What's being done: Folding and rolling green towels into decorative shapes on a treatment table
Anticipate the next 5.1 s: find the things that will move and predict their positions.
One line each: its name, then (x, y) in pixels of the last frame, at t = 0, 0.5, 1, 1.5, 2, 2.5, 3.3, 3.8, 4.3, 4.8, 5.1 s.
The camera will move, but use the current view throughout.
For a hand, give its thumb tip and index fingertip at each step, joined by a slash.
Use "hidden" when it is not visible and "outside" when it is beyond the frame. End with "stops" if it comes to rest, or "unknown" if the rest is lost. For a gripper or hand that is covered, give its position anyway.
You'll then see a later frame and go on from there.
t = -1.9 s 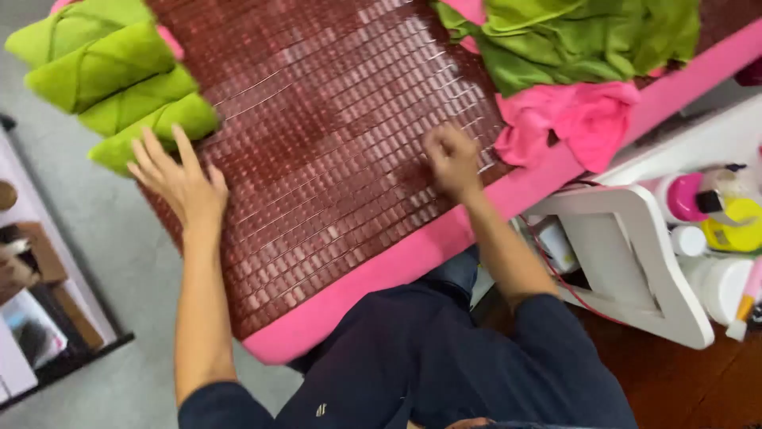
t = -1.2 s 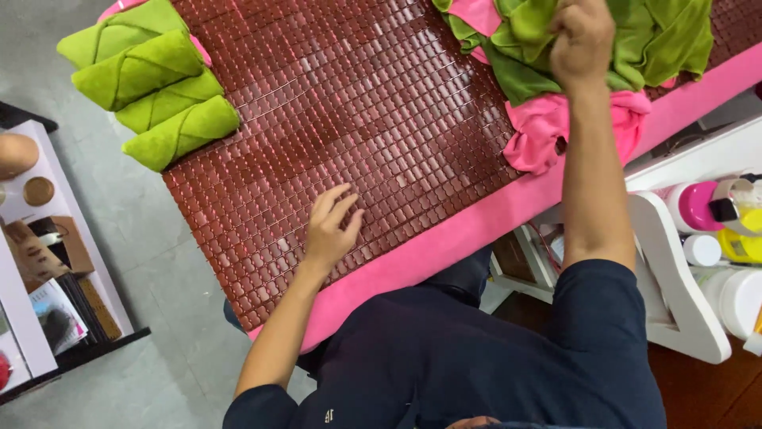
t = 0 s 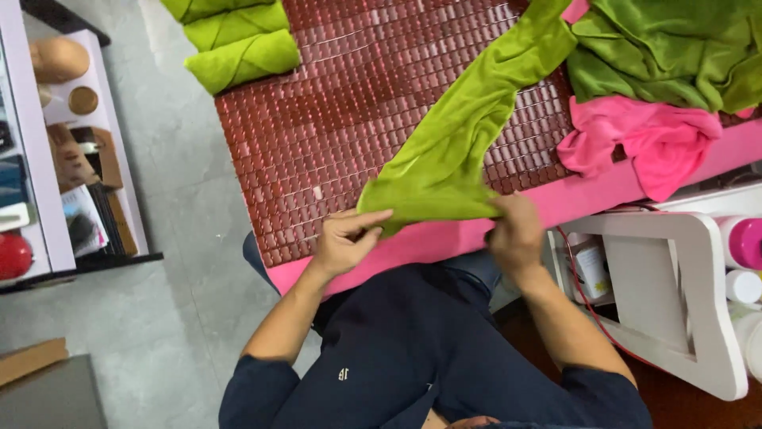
green towel: (462, 125) (469, 131) (471, 148) (469, 257) (467, 64) outside (412, 80) (412, 93) (408, 94) (372, 48) (372, 30)
left hand: (378, 230)/(388, 216) (431, 214)/(414, 220) (407, 230)/(420, 225) (369, 392)/(389, 364) (301, 88)/(330, 84) (304, 27)/outside (338, 179)/(351, 168) (345, 210)/(351, 206) (339, 226)/(343, 223) (335, 214)/(334, 219) (328, 209)/(327, 216)
right hand: (499, 212)/(487, 204) (423, 234)/(442, 199) (509, 226)/(505, 217) (600, 382)/(606, 374) unknown

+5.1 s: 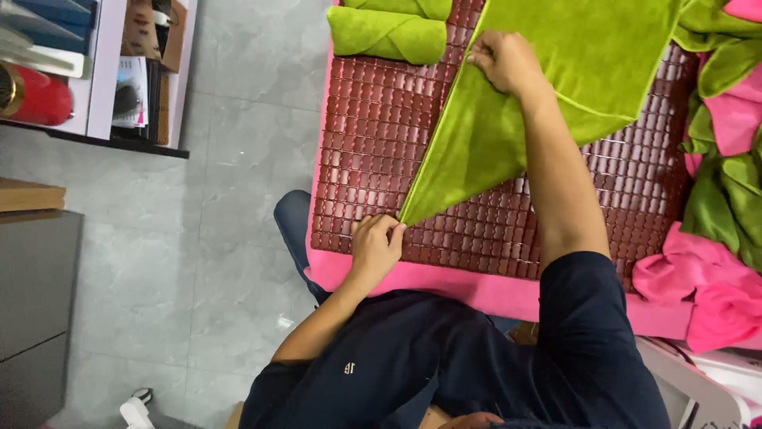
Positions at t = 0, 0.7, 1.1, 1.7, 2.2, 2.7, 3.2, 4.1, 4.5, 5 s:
green towel: (542, 77) (542, 85) (535, 89) (549, 98) (554, 102) (558, 98) (550, 106) stops
left hand: (402, 226)/(398, 233) (399, 224)/(388, 232) (464, 120)/(477, 94) (470, 115)/(476, 78) (507, 130)/(494, 78) (492, 166)/(471, 124) (416, 240)/(411, 222) (396, 236)/(403, 230) (395, 231)/(401, 220) (398, 228)/(396, 233)
right hand: (469, 57)/(479, 57) (467, 59)/(482, 55) (604, 97)/(613, 94) (641, 118)/(652, 104) (582, 137)/(625, 119) (470, 109)/(468, 76) (452, 120)/(460, 82) (548, 155)/(575, 128) (619, 138)/(616, 129) (619, 140)/(614, 132)

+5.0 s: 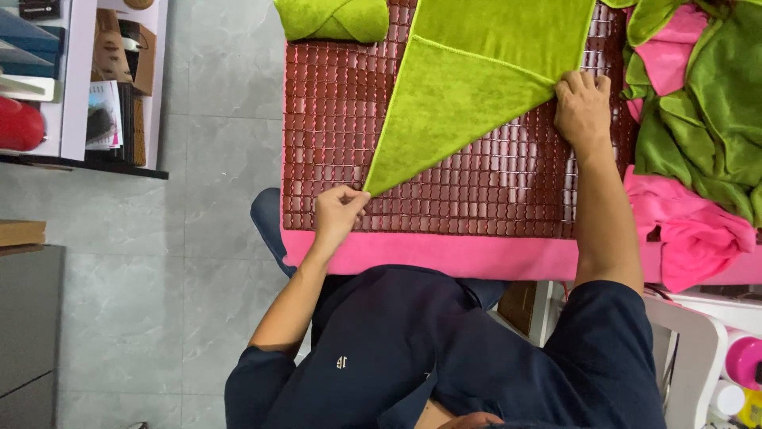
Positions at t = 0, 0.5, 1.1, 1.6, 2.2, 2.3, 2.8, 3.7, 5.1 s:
green towel: (486, 60) (466, 130) (460, 150) (460, 147) (462, 147) (461, 147) (454, 147) (454, 152) (429, 119)
left hand: (366, 196)/(365, 201) (242, 182)/(238, 178) (408, 167)/(381, 114) (414, 168)/(383, 112) (419, 178)/(381, 111) (419, 180)/(381, 112) (428, 200)/(423, 182) (438, 257)/(441, 254) (372, 116)/(369, 108)
right hand: (562, 92)/(558, 87) (469, 234)/(470, 229) (502, 54)/(521, 22) (456, 91)/(469, 53) (491, 100)/(517, 66) (494, 129)/(520, 97) (580, 161)/(614, 142) (615, 160)/(623, 163) (543, 14)/(546, 14)

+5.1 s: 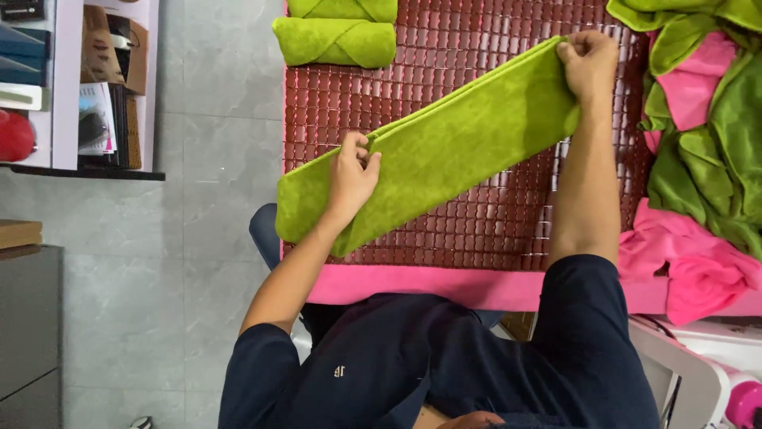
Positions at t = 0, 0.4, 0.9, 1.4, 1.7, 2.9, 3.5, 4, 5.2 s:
green towel: (435, 153) (433, 147) (431, 145) (441, 148) (443, 146) (443, 164) (442, 161) (444, 157) (460, 213)
left hand: (376, 155)/(373, 147) (368, 146)/(375, 142) (362, 164)/(372, 139) (427, 190)/(387, 134) (427, 194)/(397, 145) (380, 274)/(366, 246) (405, 216)/(379, 174) (360, 257)/(365, 246) (354, 274)/(360, 268)
right hand: (560, 42)/(563, 42) (562, 34)/(562, 36) (560, 37)/(572, 36) (527, 61)/(562, 32) (429, 161)/(446, 124) (358, 196)/(359, 152) (533, 149)/(556, 125) (589, 111)/(603, 114) (620, 229)/(633, 227)

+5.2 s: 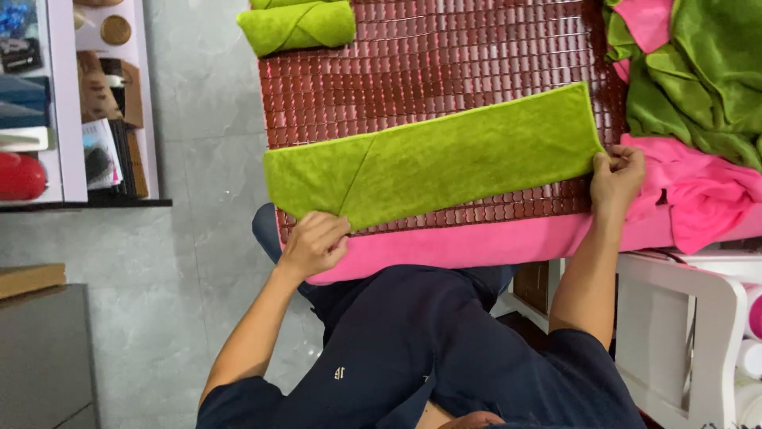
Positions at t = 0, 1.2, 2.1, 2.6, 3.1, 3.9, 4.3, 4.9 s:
green towel: (438, 161) (432, 158) (432, 155) (432, 159) (393, 166) stops
left hand: (343, 232)/(347, 225) (266, 133)/(255, 130) (416, 204)/(403, 140) (432, 137)/(434, 130) (425, 136)/(424, 111) (455, 199)/(446, 130) (450, 177)/(434, 126) (285, 140)/(264, 125)
right hand: (602, 152)/(613, 148) (350, 187)/(370, 137) (578, 160)/(591, 166) (564, 141)/(570, 140) (432, 194)/(427, 192) (450, 154)/(472, 112) (472, 137)/(505, 109) (494, 137)/(503, 127)

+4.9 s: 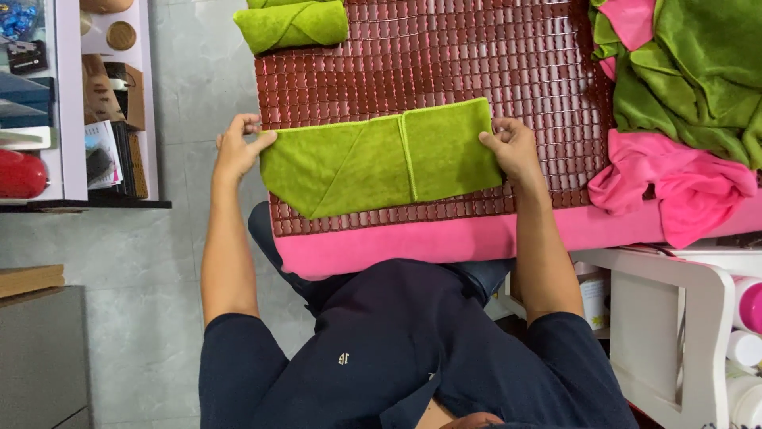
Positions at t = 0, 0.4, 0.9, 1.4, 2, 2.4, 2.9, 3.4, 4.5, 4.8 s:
green towel: (383, 161) (382, 159) (454, 173) (487, 79) (482, 81) (483, 70) (488, 66) (481, 85) (470, 102) (471, 104)
left hand: (279, 134)/(259, 120) (257, 158)/(244, 156) (352, 86)/(360, 72) unknown
right hand: (483, 132)/(493, 124) (481, 138)/(499, 114) (549, 202)/(554, 189) (485, 191)/(501, 165) (523, 167)/(541, 155) (528, 162)/(536, 155) (526, 180)/(530, 165) (519, 186)/(515, 184) (496, 186)/(491, 187) (488, 195)/(492, 184)

